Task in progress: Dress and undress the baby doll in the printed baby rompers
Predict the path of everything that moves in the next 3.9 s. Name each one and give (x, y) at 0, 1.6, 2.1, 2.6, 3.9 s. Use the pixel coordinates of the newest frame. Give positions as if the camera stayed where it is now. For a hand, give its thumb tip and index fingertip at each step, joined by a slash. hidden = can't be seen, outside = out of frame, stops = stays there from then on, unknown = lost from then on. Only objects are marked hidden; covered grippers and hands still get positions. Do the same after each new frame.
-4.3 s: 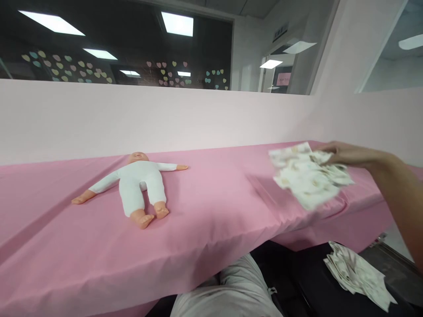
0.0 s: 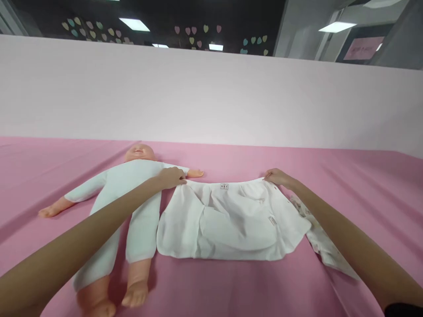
baby doll with white body: (129, 187) (165, 201) (233, 210) (225, 212) (228, 205)
white baby shirt with yellow print: (231, 220) outside outside outside (196, 195)
right hand: (266, 180)/(265, 181) (199, 186)/(190, 188) (251, 200)/(246, 203) (208, 186)/(202, 179) (195, 171)/(193, 163)

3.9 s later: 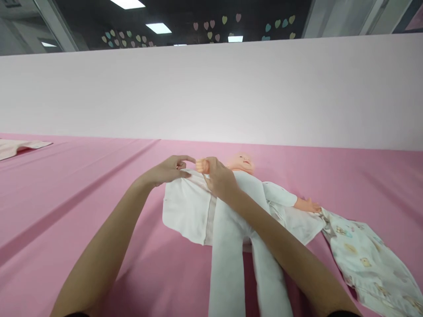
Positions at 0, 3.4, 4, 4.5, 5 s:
white baby shirt with yellow print: (198, 207) (223, 185) (226, 185) (219, 192) (219, 192)
left hand: (190, 177)/(199, 167) (247, 185)/(250, 165) (230, 195)/(222, 194) (283, 226)/(294, 204) (276, 222)/(268, 219)
right hand: (206, 172)/(204, 164) (243, 172)/(241, 177) (254, 175)/(257, 180) (280, 171)/(282, 174) (300, 166)/(294, 165)

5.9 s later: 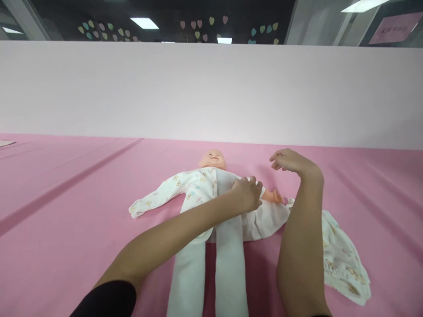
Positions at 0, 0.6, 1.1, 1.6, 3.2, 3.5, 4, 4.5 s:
baby doll with white body: (218, 194) (216, 202) (219, 212) (216, 231) (195, 218) (195, 218) (195, 218) (202, 219)
white baby shirt with yellow print: (198, 189) (198, 189) (204, 189) (211, 192) (194, 197) (190, 201) (192, 197) (196, 199)
left hand: (261, 203)/(257, 187) (250, 163)/(245, 158) (247, 163)/(244, 142) (251, 188)/(257, 173) (223, 182)/(221, 182) (218, 177)/(224, 170) (197, 172)/(204, 169) (194, 236)/(186, 200)
right hand: (276, 165)/(270, 163) (301, 144)/(292, 150) (241, 191)/(240, 183) (260, 181)/(258, 174) (224, 203)/(214, 187) (200, 200)/(189, 188) (215, 230)/(200, 220) (218, 224)/(230, 208)

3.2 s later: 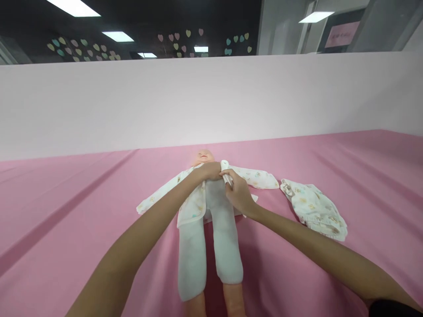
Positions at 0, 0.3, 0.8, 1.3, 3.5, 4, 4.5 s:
baby doll with white body: (210, 194) (210, 194) (210, 194) (214, 204) (220, 186) stops
white baby shirt with yellow print: (202, 189) (198, 194) (200, 192) (205, 190) (210, 178) stops
left hand: (225, 173)/(223, 174) (220, 170)/(223, 164) (202, 167)/(207, 165) (210, 216)/(197, 191) unknown
right hand: (230, 187)/(220, 175) (210, 188)/(198, 180) (226, 208)/(213, 202) (227, 205)/(235, 193) (239, 196)/(238, 187) (240, 197)/(237, 195) (239, 197)/(236, 194)

